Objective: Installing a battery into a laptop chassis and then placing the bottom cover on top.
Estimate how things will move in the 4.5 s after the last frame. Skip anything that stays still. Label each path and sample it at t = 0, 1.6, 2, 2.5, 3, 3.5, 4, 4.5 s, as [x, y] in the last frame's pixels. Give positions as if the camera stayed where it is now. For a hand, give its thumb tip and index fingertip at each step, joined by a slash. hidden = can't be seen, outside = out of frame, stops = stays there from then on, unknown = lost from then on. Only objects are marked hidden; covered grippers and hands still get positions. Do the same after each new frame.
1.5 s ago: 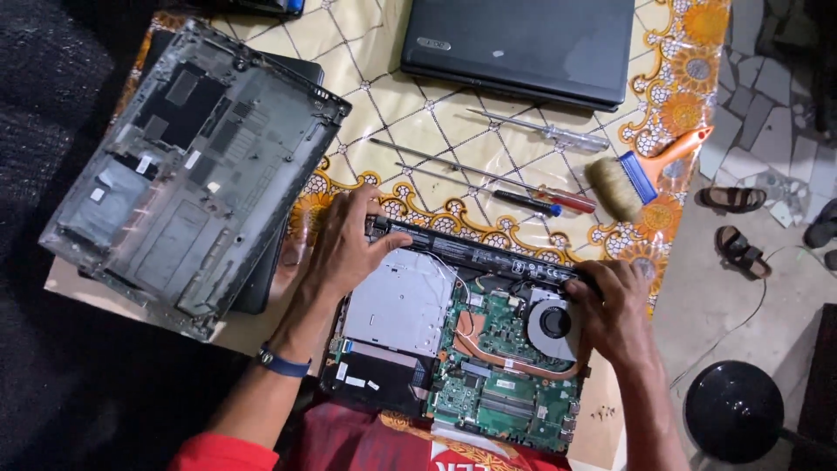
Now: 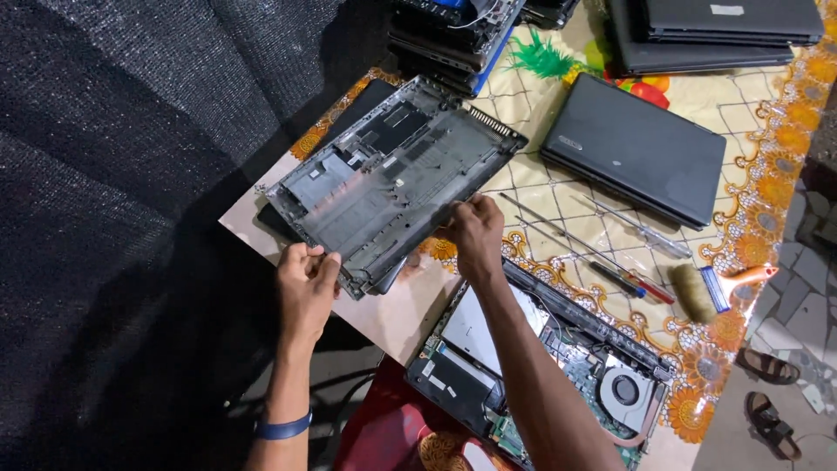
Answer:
gray laptop bottom cover: [390, 181] [655, 317] [703, 383] outside [569, 318] [603, 354] [572, 324] [552, 357]
left hand: [334, 256]/[324, 254] [501, 388]/[488, 372] [533, 436]/[585, 408] outside/[620, 439] [451, 225]/[462, 193] [515, 259]/[506, 232] [506, 234]/[477, 237] [496, 285]/[474, 251]
right hand: [457, 206]/[456, 198] [699, 411]/[700, 411] [774, 459]/[784, 468] outside [786, 469]/[771, 429] [757, 464]/[768, 417] [688, 394]/[691, 391] [656, 430]/[673, 420]

